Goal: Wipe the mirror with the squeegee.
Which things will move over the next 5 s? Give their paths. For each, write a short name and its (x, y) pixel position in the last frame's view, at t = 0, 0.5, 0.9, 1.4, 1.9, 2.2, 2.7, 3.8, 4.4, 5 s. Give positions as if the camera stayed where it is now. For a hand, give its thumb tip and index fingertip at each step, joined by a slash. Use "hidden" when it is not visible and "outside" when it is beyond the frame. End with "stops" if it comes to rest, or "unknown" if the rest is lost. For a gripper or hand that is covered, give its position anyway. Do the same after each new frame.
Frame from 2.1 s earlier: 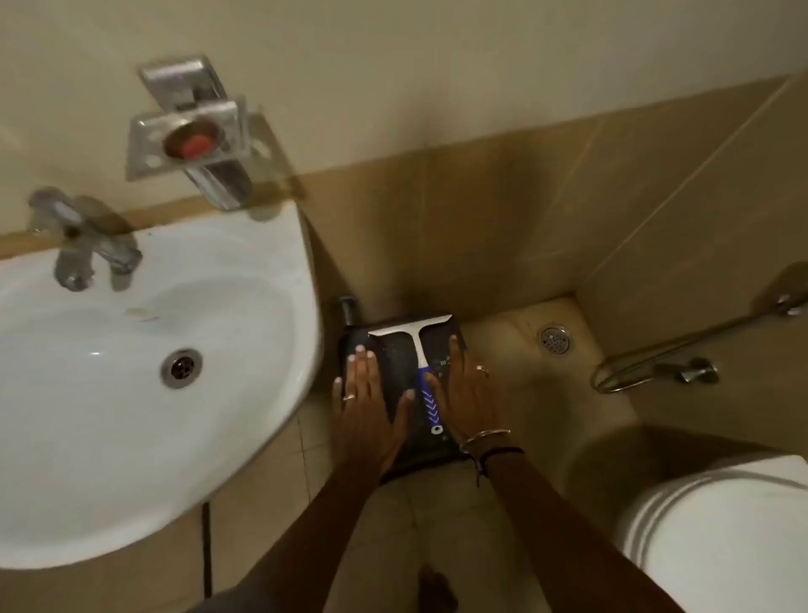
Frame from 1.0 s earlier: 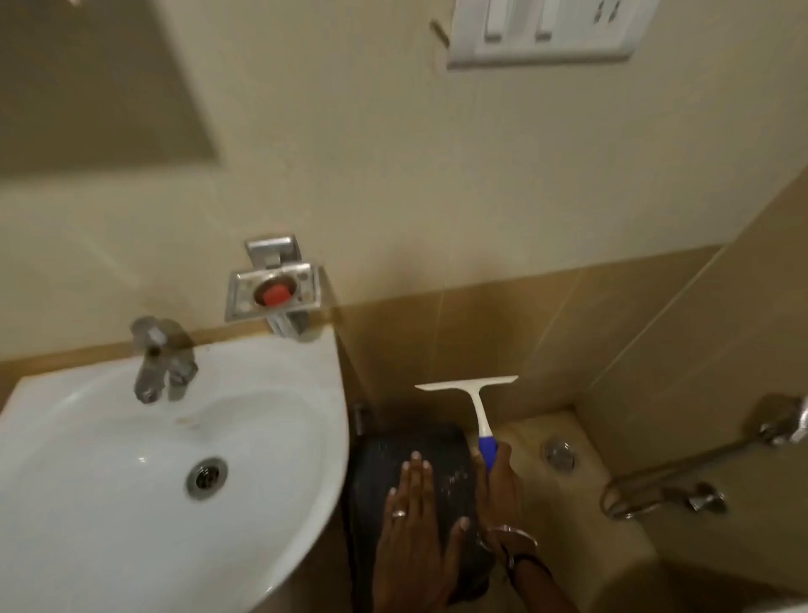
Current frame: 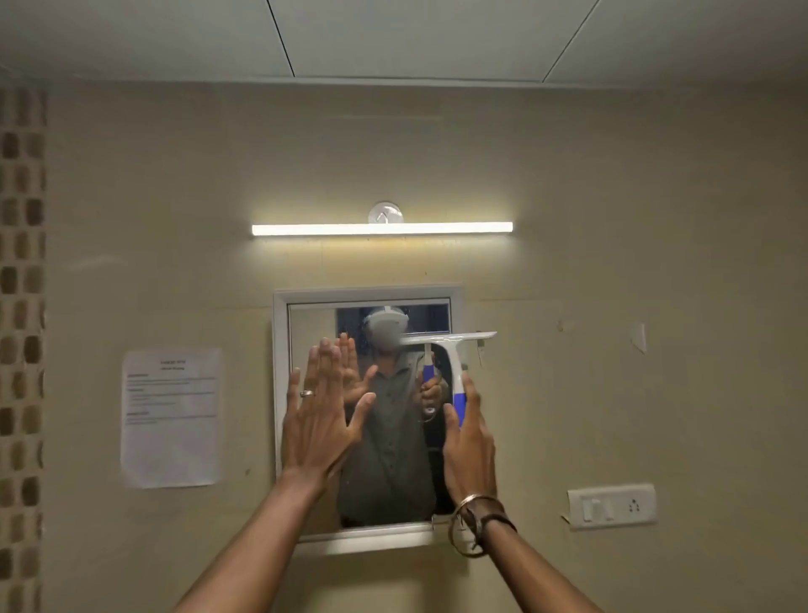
white and blue squeegee: (456, 373) (407, 332) (404, 338) (407, 379) (403, 382) (404, 430) (409, 376) (375, 368) (347, 337) (352, 446)
left hand: (365, 395)/(331, 349) (302, 399)/(271, 356) (302, 410)/(272, 368) (307, 415)/(279, 372) (303, 418)/(275, 378) (301, 427)/(274, 386) (305, 426)/(277, 385) (272, 434)/(242, 395) (253, 447)/(221, 409) (265, 443)/(235, 402)
right hand: (447, 406)/(466, 373) (395, 357)/(415, 329) (392, 369)/(414, 342) (397, 407)/(416, 380) (393, 412)/(411, 384) (392, 463)/(416, 436) (399, 406)/(417, 380) (365, 401)/(382, 375) (336, 364)/(350, 348) (337, 485)/(358, 461)

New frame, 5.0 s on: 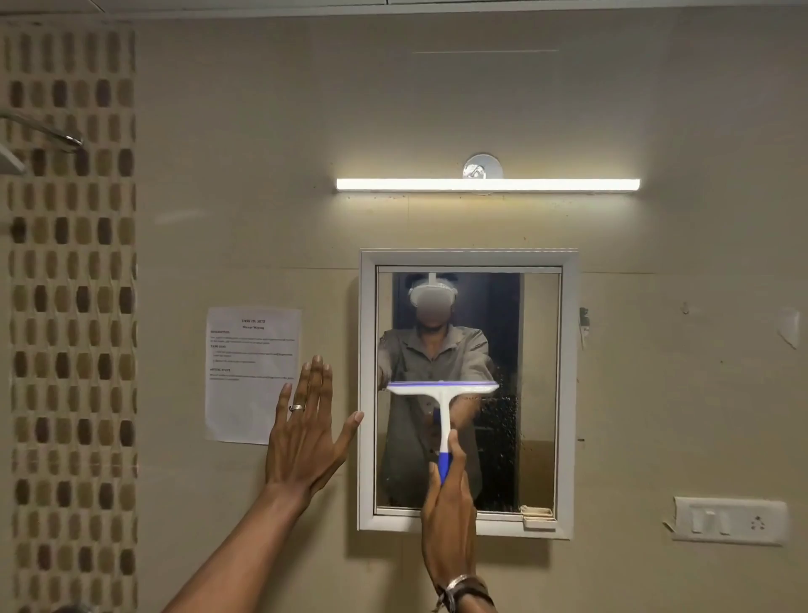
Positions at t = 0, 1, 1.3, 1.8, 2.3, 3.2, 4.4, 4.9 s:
white and blue squeegee: (444, 423) (433, 467) (444, 399) (452, 448) (485, 406) (522, 439) (527, 410) (517, 502)
left hand: (355, 412)/(323, 366) (373, 411)/(357, 366) (376, 410)/(361, 366) (396, 401)/(384, 355) (402, 391)/(387, 345) (428, 410)/(404, 356) (419, 419)/(391, 364) (413, 428)/(386, 373)
right hand: (430, 465)/(451, 441) (421, 513)/(442, 471) (431, 436)/(458, 400) (435, 490)/(458, 455) (467, 440)/(481, 417) (504, 474)/(529, 445) (517, 445)/(540, 412) (509, 547)/(533, 512)

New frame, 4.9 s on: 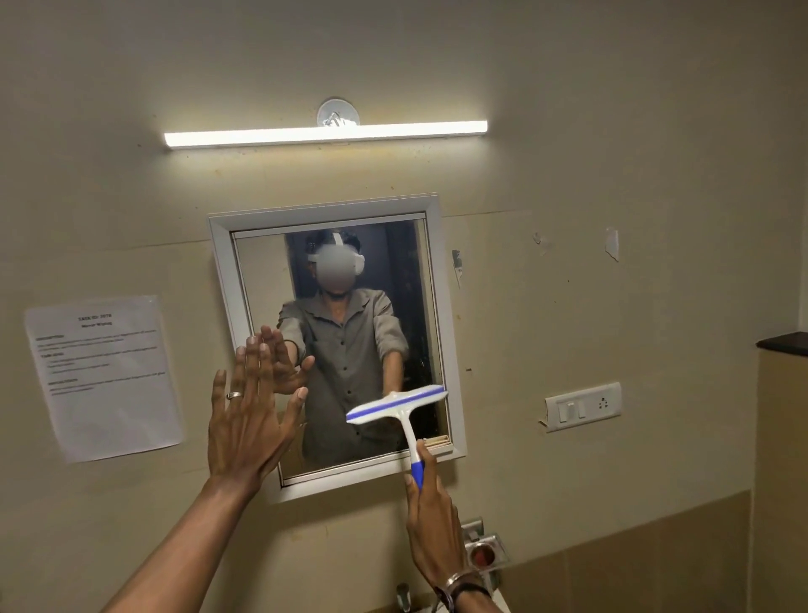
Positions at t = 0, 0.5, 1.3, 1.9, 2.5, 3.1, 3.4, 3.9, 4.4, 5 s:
white and blue squeegee: (409, 437) (403, 365) (405, 381) (394, 397) (374, 469) (319, 403) (329, 475) (345, 413) (386, 450) (410, 445)
left hand: (297, 394)/(260, 345) (281, 393)/(242, 349) (279, 403)/(241, 358) (272, 410)/(235, 366) (249, 418)/(214, 371) (237, 421)/(200, 379) (229, 428)/(191, 386) (244, 417)/(205, 375) (251, 425)/(212, 381) (259, 426)/(219, 383)
right hand: (405, 477)/(424, 441) (397, 398)/(413, 366) (401, 414)/(416, 384) (391, 439)/(403, 405) (370, 512)/(384, 476) (316, 443)/(327, 409) (326, 525)/(340, 481) (342, 452)/(356, 417) (380, 494)/(393, 457) (407, 487)/(420, 451)

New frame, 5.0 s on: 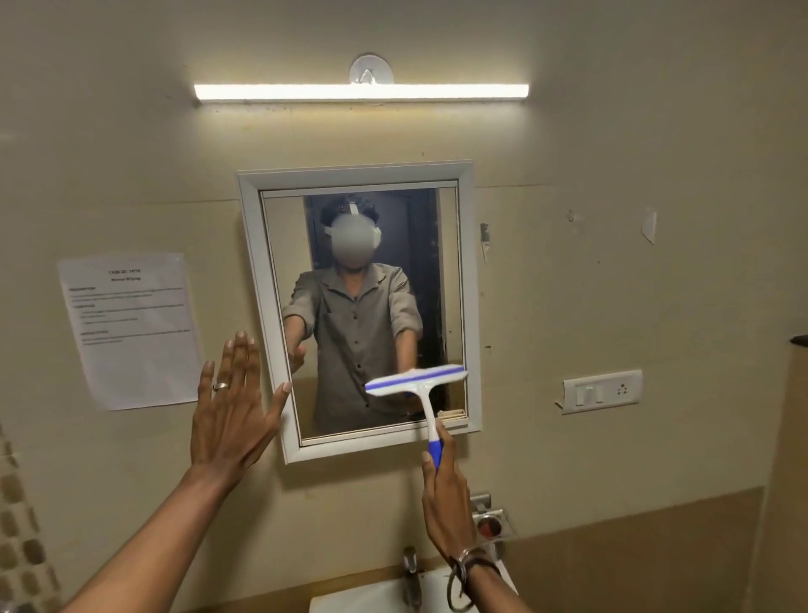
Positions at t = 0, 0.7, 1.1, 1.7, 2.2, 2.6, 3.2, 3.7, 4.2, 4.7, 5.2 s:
white and blue squeegee: (429, 415) (433, 430) (413, 448) (361, 464) (427, 457) (437, 350) (427, 385) (424, 421) (425, 349) (431, 430) (424, 243)
left hand: (282, 386)/(244, 342) (286, 390)/(249, 346) (287, 391)/(251, 347) (262, 407)/(227, 363) (300, 402)/(268, 358) (336, 397)/(304, 352) (295, 419)/(259, 380) (282, 426)/(246, 382) (291, 420)/(255, 378) (306, 405)/(274, 361) (307, 347)/(273, 302)
right hand: (424, 455)/(439, 421) (425, 471)/(443, 439) (408, 490)/(424, 454) (353, 508)/(367, 484) (420, 495)/(430, 474) (435, 384)/(442, 362) (424, 424)/(432, 398) (416, 460)/(428, 437) (419, 388)/(428, 363) (405, 453)/(425, 438) (411, 283)/(428, 259)

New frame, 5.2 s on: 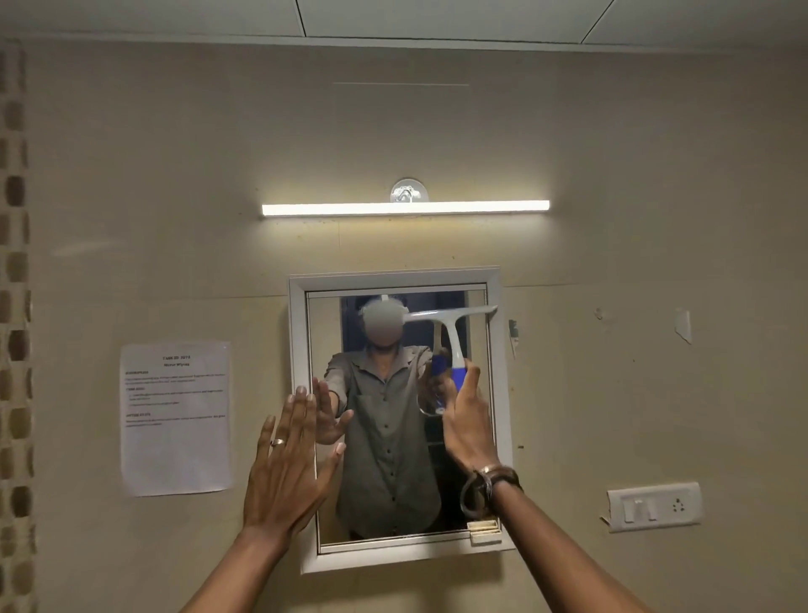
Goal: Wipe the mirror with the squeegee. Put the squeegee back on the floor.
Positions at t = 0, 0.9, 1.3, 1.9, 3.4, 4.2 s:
white and blue squeegee: (454, 345) (394, 330) (445, 428) (518, 570) outside outside
right hand: (442, 384)/(458, 361) (384, 363)/(396, 344) unknown

